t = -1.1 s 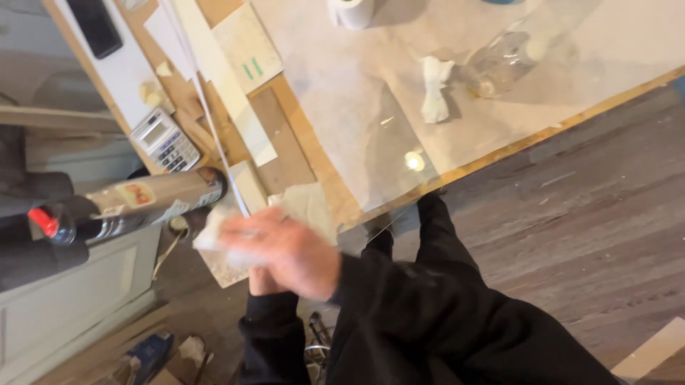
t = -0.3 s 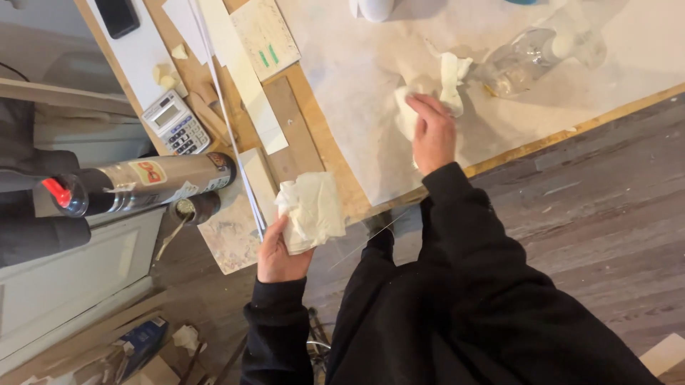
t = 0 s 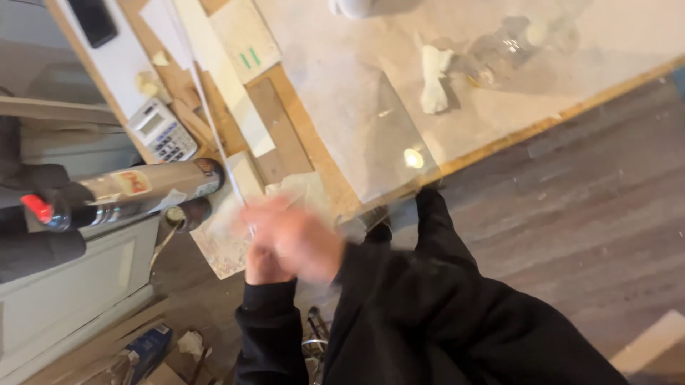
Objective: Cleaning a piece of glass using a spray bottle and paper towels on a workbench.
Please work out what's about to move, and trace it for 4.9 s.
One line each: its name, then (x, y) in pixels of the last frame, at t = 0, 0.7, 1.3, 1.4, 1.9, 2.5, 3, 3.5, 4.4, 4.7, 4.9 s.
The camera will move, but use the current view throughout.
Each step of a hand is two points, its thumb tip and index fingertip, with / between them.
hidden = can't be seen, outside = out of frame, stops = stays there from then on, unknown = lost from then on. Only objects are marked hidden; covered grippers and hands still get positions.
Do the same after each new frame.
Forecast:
folded white paper towel: (228, 221) (235, 259) (254, 270) (365, 188) (262, 301) (271, 305) (282, 287) (425, 166) (413, 159) (369, 182) (337, 198)
crumpled square paper towel: (301, 194) (298, 210) stops
right hand: (274, 212)/(250, 205) (282, 255)/(262, 247) (302, 269)/(278, 260) (379, 203)/(365, 181) (308, 305)/(284, 292) (310, 290)/(294, 290) (327, 279)/(307, 274) (429, 165)/(427, 154) (411, 173)/(406, 165) (381, 205)/(373, 193) (366, 201)/(357, 200)

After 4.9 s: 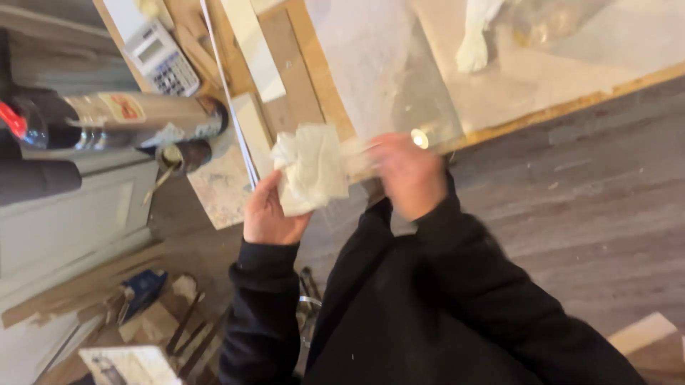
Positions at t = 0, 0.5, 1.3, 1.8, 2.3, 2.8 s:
folded white paper towel: (359, 158) (374, 192) (410, 156) (354, 190) (390, 156) (397, 100)
crumpled square paper towel: (310, 168) (306, 175) (315, 178) (307, 178) (309, 188) (311, 186)
left hand: (274, 176)/(291, 152) (271, 180)/(288, 154) (275, 184)/(291, 158) (271, 188)/(287, 165) (273, 190)/(288, 167) (274, 192)/(297, 167)
right hand: (389, 165)/(380, 162) (378, 197)/(372, 196) (422, 163)/(412, 158) (386, 194)/(375, 193) (406, 165)/(401, 157) (391, 130)/(384, 115)

